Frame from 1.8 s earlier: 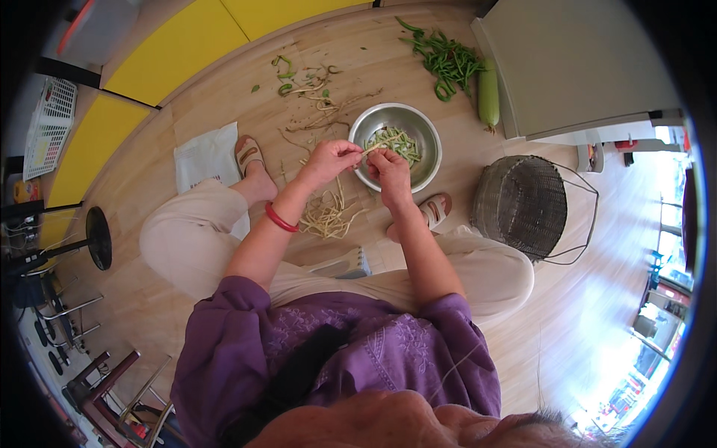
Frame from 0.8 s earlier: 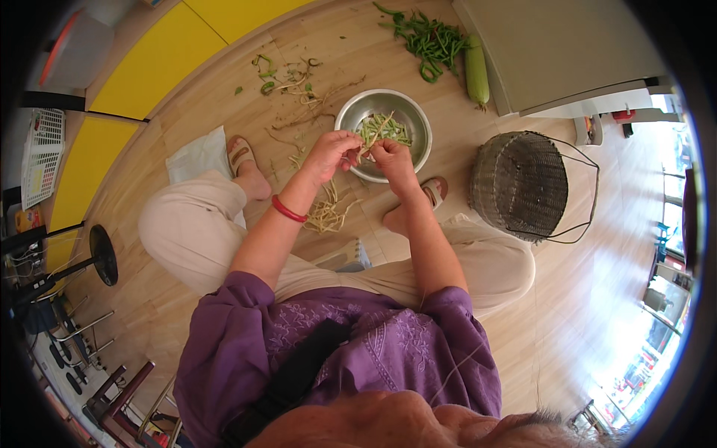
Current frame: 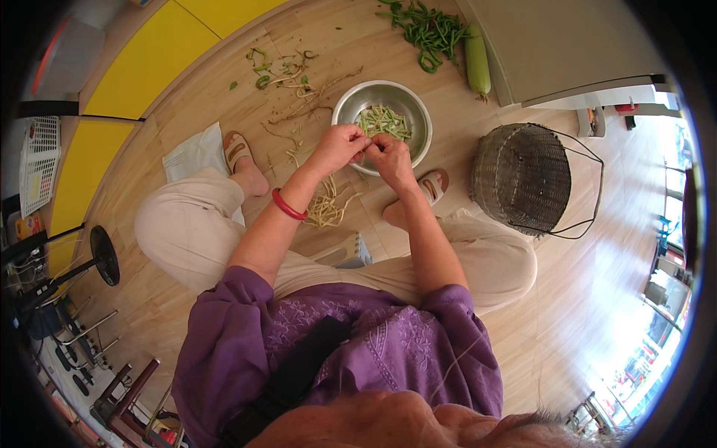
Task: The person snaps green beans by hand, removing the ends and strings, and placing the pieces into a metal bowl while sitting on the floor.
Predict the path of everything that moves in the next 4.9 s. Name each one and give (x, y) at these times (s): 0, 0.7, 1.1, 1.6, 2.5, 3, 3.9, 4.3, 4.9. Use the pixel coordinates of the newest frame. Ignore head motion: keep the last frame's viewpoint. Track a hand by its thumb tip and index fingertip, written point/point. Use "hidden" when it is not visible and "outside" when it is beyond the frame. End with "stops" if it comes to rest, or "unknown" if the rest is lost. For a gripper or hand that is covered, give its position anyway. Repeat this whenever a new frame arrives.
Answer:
pale bean pod: (370, 141) (375, 137) (376, 136) (378, 139) (376, 136) (379, 133) (390, 132) (383, 137) (302, 94)
left hand: (369, 141)/(368, 145) (368, 135)/(371, 137) (361, 129)/(367, 126) (364, 127)/(372, 128) (372, 135)/(376, 129) (367, 127)/(370, 125) (389, 137)/(383, 131) (376, 132)/(380, 130) (295, 104)/(298, 101)
right hand: (372, 145)/(371, 148) (383, 137)/(378, 140) (394, 135)/(389, 135) (398, 135)/(393, 134) (389, 135)/(391, 135) (398, 134)/(399, 133) (399, 132)/(399, 131) (401, 134)/(402, 134) (341, 208)/(338, 195)

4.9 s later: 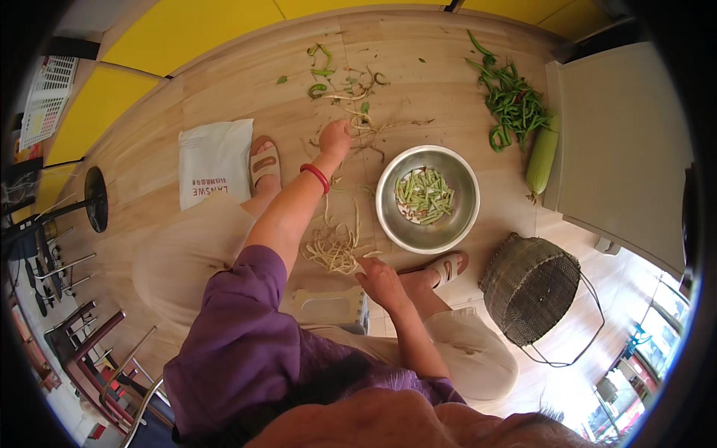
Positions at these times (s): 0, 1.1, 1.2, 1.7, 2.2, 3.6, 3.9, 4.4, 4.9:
long pale bean pod: hidden (371, 202) (382, 233) (405, 251) (403, 254) (417, 251) (426, 241) (434, 233) (440, 228)
left hand: (346, 131)/(349, 127) (369, 196)/(374, 184) (383, 227)/(388, 217) (400, 253)/(405, 243) (401, 250)/(403, 245) (404, 239)/(411, 239) (410, 227)/(416, 229) (428, 219)/(431, 219) (438, 222)/(446, 218)
right hand: (361, 276)/(362, 260) (390, 225)/(387, 217) (395, 234)/(391, 227) (413, 254)/(407, 251) (413, 254)/(406, 255) (435, 249)/(433, 246) (444, 246)/(445, 243) (447, 240)/(446, 238) (453, 229)/(450, 229)

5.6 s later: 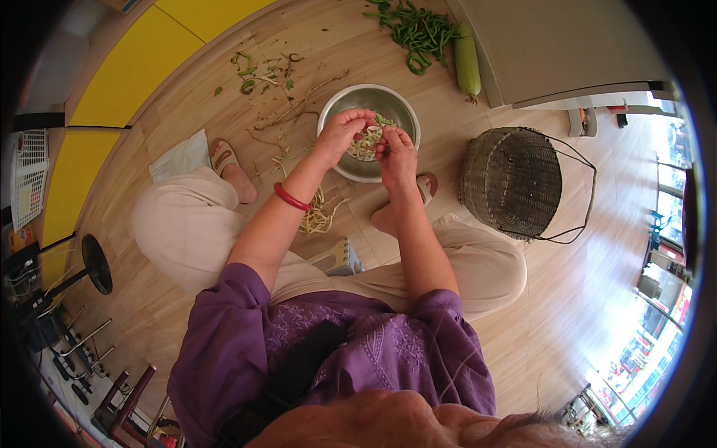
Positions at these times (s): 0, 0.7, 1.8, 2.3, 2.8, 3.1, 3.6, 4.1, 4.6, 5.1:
long pale bean pod: (375, 131) (371, 138) (384, 153) (373, 140) (374, 132) (375, 134) (378, 133) (397, 134) (382, 134) (378, 137)
left hand: (368, 121)/(375, 121) (360, 115)/(369, 126) (377, 145)/(378, 149) (367, 129)/(373, 134) (354, 120)/(359, 122) (355, 121)/(361, 119) (359, 126)/(363, 115) (359, 126)/(364, 116) (369, 125)/(375, 128) (359, 123)/(364, 132)
right hand: (389, 127)/(386, 130) (386, 130)/(383, 133) (398, 129)/(397, 133) (375, 134)/(375, 136) (394, 132)/(391, 134) (395, 132)/(392, 134) (394, 133)/(390, 135) (403, 134)/(400, 134) (396, 132)/(392, 133) (394, 133)/(391, 135)

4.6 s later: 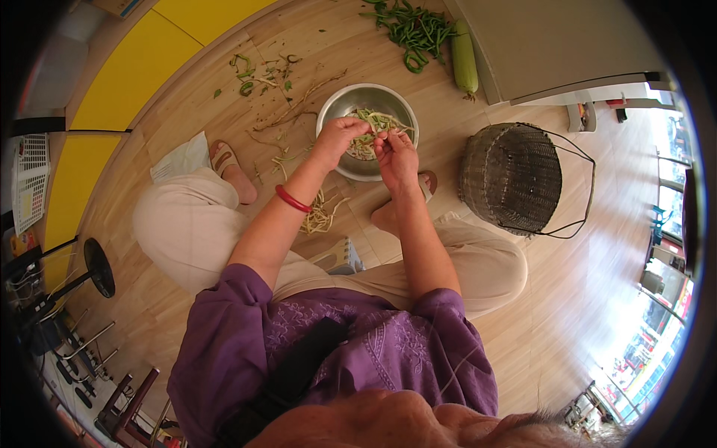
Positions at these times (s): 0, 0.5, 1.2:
long pale bean pod: (380, 132) (376, 135) (365, 138)
left hand: (366, 123)/(373, 127) (357, 122)/(362, 130) (352, 120)/(355, 124)
right hand: (394, 130)/(390, 132) (392, 131)/(389, 133) (367, 144)/(367, 144)

